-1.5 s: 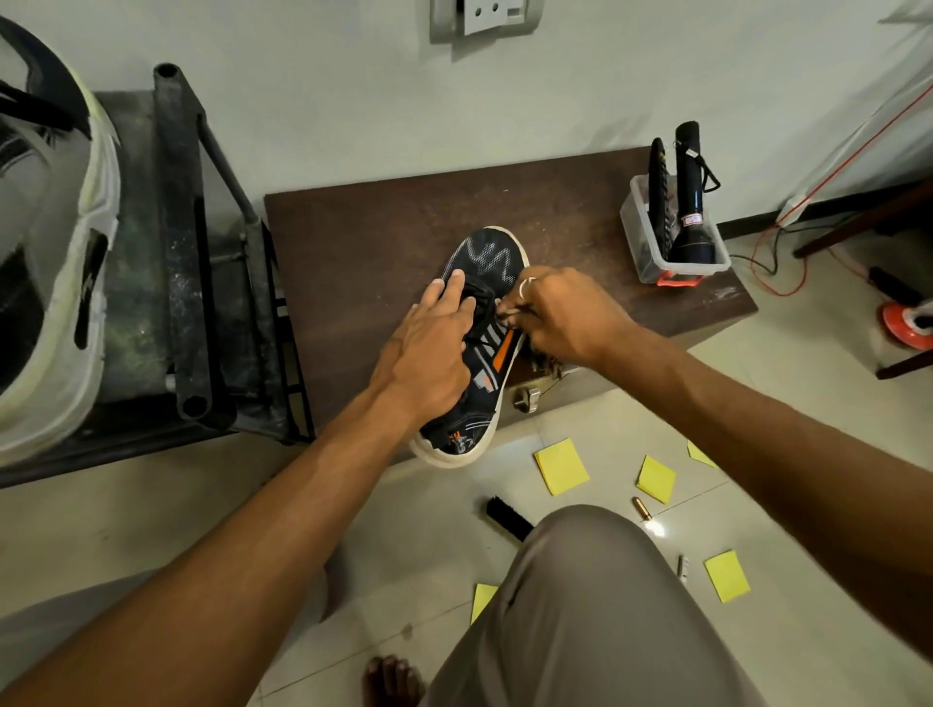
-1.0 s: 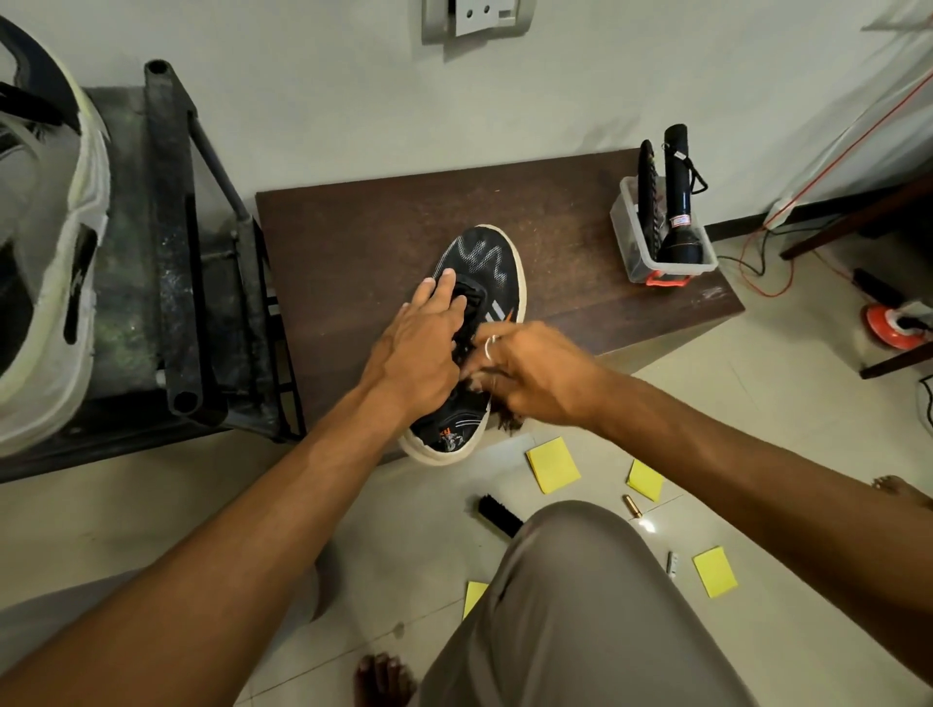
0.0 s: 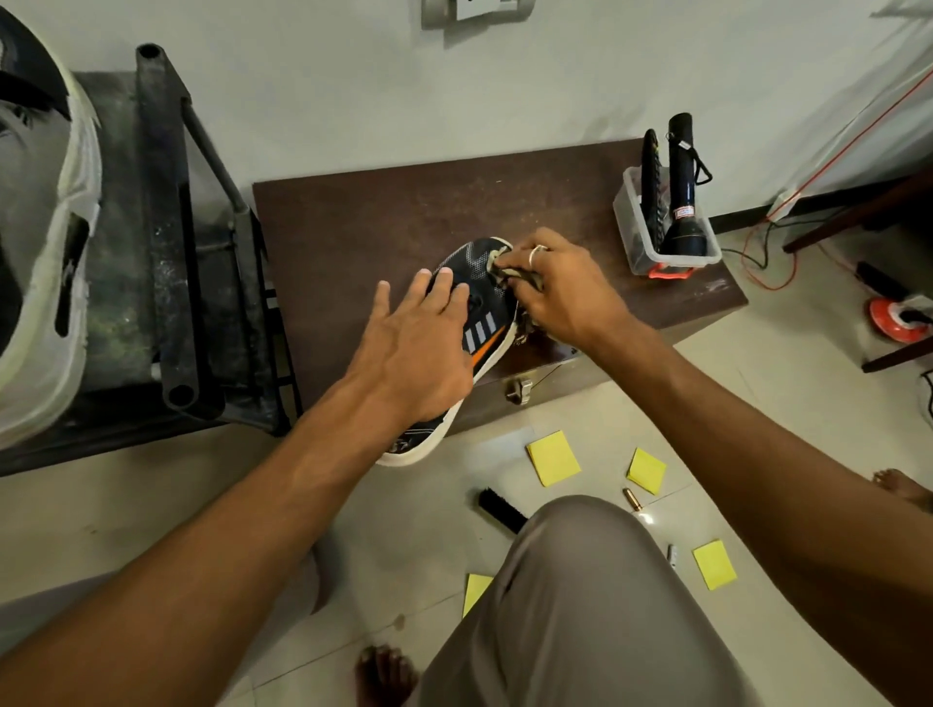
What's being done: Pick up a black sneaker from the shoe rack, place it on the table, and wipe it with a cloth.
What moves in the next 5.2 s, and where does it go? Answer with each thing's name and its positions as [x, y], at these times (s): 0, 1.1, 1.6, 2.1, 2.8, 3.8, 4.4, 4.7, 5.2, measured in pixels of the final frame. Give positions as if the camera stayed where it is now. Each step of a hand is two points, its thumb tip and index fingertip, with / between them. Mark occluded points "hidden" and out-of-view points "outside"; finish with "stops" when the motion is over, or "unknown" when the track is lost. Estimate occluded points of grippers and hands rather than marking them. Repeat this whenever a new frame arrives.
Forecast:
black sneaker with orange and grey stripes: [449, 350] [446, 350] [451, 351] [449, 352] [427, 348] [409, 349] stops
brown patterned cloth: [515, 294] [510, 302] [504, 382] [503, 369] [516, 297] [496, 299] [503, 286] [501, 366] [510, 363]
left hand: [464, 340]/[466, 277] [481, 358]/[473, 314] [456, 347]/[476, 310] [449, 349]/[473, 300] [438, 352]/[469, 313] [464, 337]/[465, 308] [466, 344]/[467, 312] stops
right hand: [512, 283]/[498, 265] [501, 298]/[492, 287] [495, 353]/[482, 356] [483, 350]/[469, 344] [514, 280]/[497, 262] [496, 280]/[486, 279] [511, 279]/[503, 266] [507, 346]/[494, 345] [506, 339]/[489, 346]

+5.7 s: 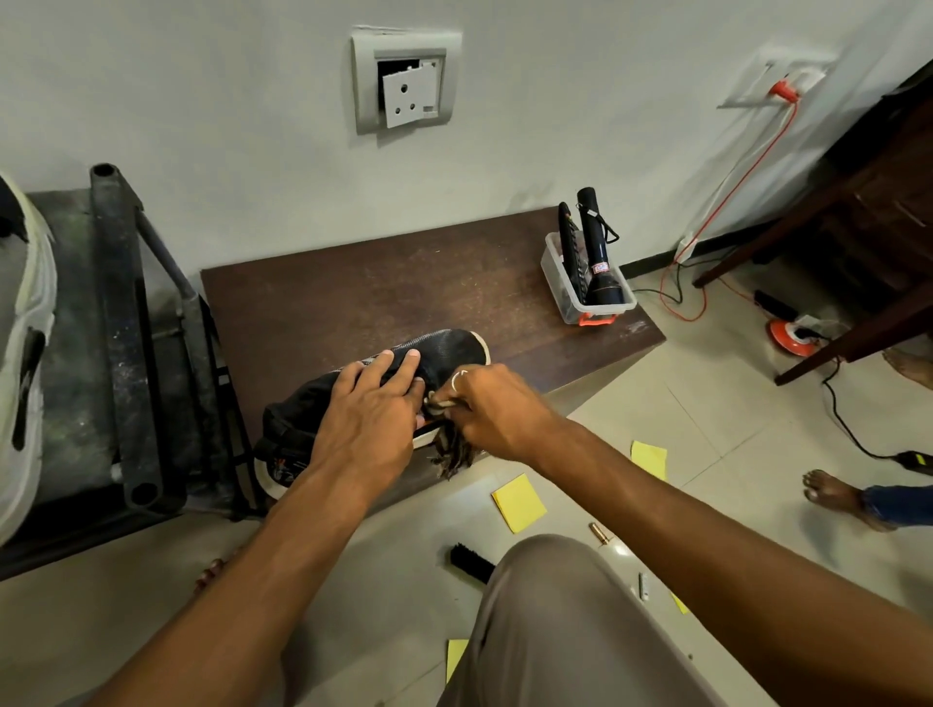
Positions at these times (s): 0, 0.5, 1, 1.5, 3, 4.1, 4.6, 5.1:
black sneaker with orange and grey stripes: [373, 411] [371, 411] [371, 409] [368, 400] [370, 383] stops
brown patterned cloth: [452, 434] [459, 358] [477, 419] [464, 368] [458, 370] [409, 439] [420, 455] [461, 456]
left hand: [422, 409]/[420, 378] [421, 406]/[423, 372] [423, 406]/[427, 373] [401, 406]/[428, 363] [356, 407]/[411, 390] [376, 415]/[405, 408] stops
right hand: [447, 408]/[439, 413] [458, 359]/[446, 329] [469, 381]/[458, 380] [472, 379]/[453, 360] [470, 376]/[447, 370] [431, 449]/[405, 455] [437, 459]/[420, 472] [456, 437]/[466, 446]

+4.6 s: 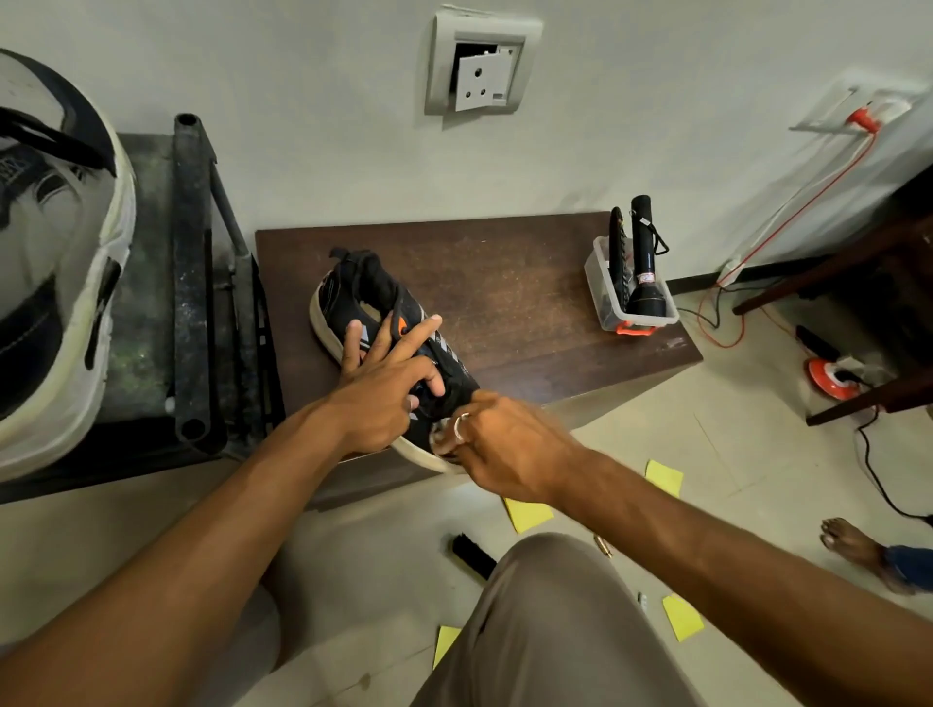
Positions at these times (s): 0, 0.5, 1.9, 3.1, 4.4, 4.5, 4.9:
brown patterned cloth: [445, 437] [485, 444] [536, 485] [466, 459] [497, 478] [496, 461] [486, 449]
left hand: [397, 393]/[437, 390] [400, 392]/[439, 389] [447, 430]/[438, 398] [406, 400]/[444, 403] [416, 417]/[442, 406] stops
right hand: [461, 444]/[442, 454] [483, 424]/[491, 435] [506, 418]/[500, 438] [475, 453]/[447, 464] [506, 453]/[496, 464] [498, 427]/[481, 423] [502, 449]/[468, 433]

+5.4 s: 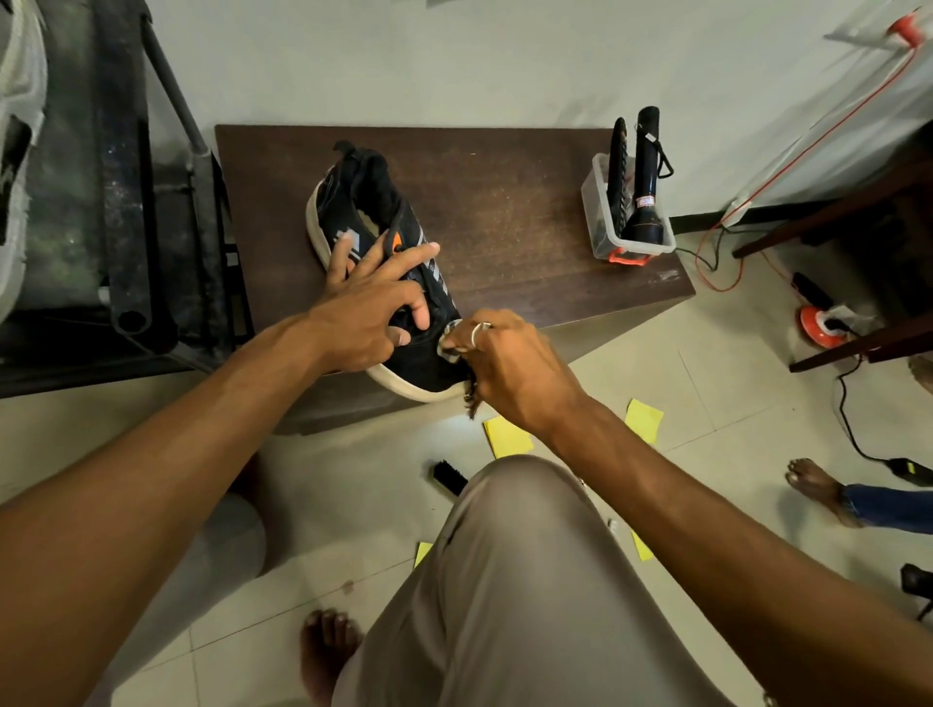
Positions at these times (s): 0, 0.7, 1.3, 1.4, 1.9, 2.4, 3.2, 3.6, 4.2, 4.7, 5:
brown patterned cloth: [461, 363] [449, 347] [439, 299] [442, 333] [451, 367] [436, 347] [403, 304] [406, 364] [378, 408] [404, 319] [402, 363]
left hand: [396, 338]/[421, 329] [415, 279]/[366, 218] [398, 275]/[393, 228] [398, 275]/[394, 225] [397, 275]/[390, 224] [424, 257]/[352, 202] [379, 247]/[373, 208] [379, 246]/[368, 208] [390, 253]/[377, 214] [381, 241]/[374, 207] [374, 247]/[375, 216]
right hand: [478, 366]/[443, 349] [441, 285]/[428, 284] [439, 276]/[432, 254] [441, 316]/[432, 295] [437, 338]/[429, 318] [428, 304]/[417, 299] [405, 281]/[395, 268] [401, 334]/[387, 314] [389, 419]/[375, 414] [411, 308]/[394, 288] [407, 346]/[383, 334]

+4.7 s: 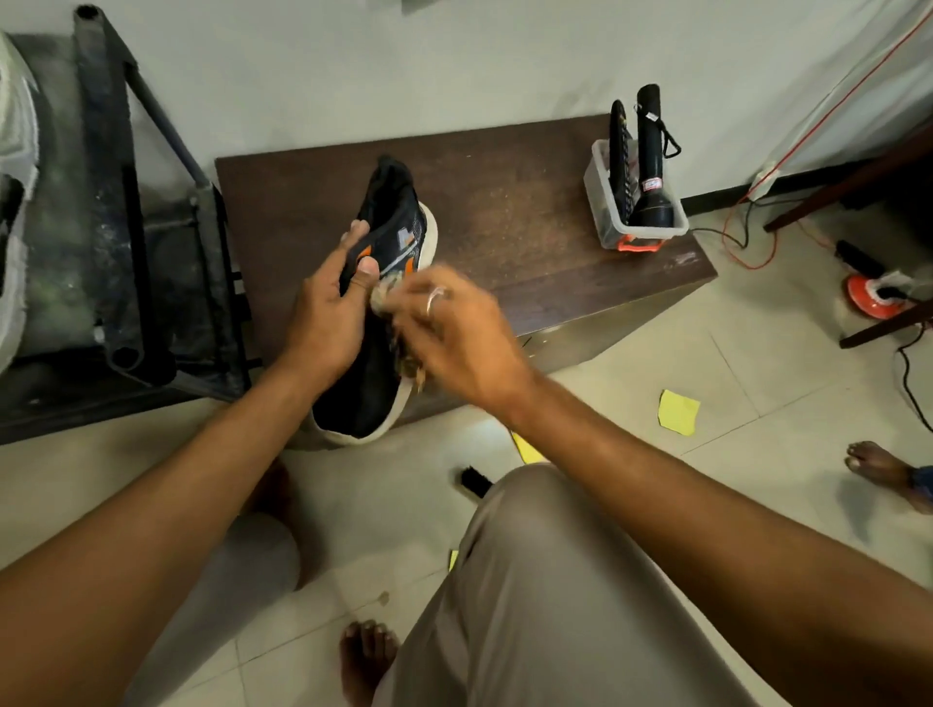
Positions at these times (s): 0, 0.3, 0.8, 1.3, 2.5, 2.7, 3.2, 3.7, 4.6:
brown patterned cloth: [399, 329] [401, 374] [400, 356] [414, 334] [408, 267] [431, 298] [421, 296] [418, 352] [421, 344]
right hand: [405, 318]/[386, 299] [404, 357]/[380, 347] [411, 344]/[387, 336] [408, 301]/[395, 282] [411, 267]/[394, 253] [419, 251]/[406, 237] [419, 245]/[408, 230] [415, 309]/[402, 294] [417, 281]/[408, 268]

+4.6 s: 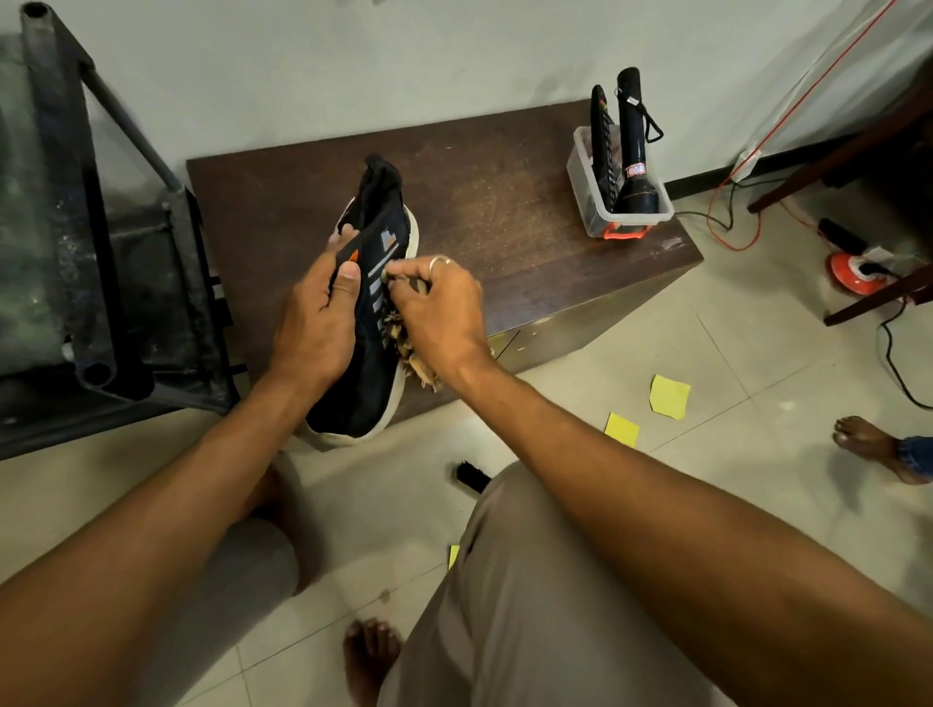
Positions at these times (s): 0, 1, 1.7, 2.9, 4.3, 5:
black sneaker with orange and grey stripes: [366, 303] [364, 303] [368, 302] [368, 308] [370, 303] [329, 287]
brown patterned cloth: [410, 343] [401, 286] [384, 343] [393, 259] [377, 368] [458, 317]
left hand: [351, 262]/[350, 230] [347, 260]/[351, 232] [348, 261]/[354, 231] [350, 261]/[354, 230] [348, 258]/[355, 235] [360, 255]/[380, 226]
right hand: [402, 279]/[392, 266] [403, 281]/[389, 269] [391, 336]/[376, 326] [397, 258]/[386, 240] [387, 379]/[372, 369] [467, 262]/[462, 241]

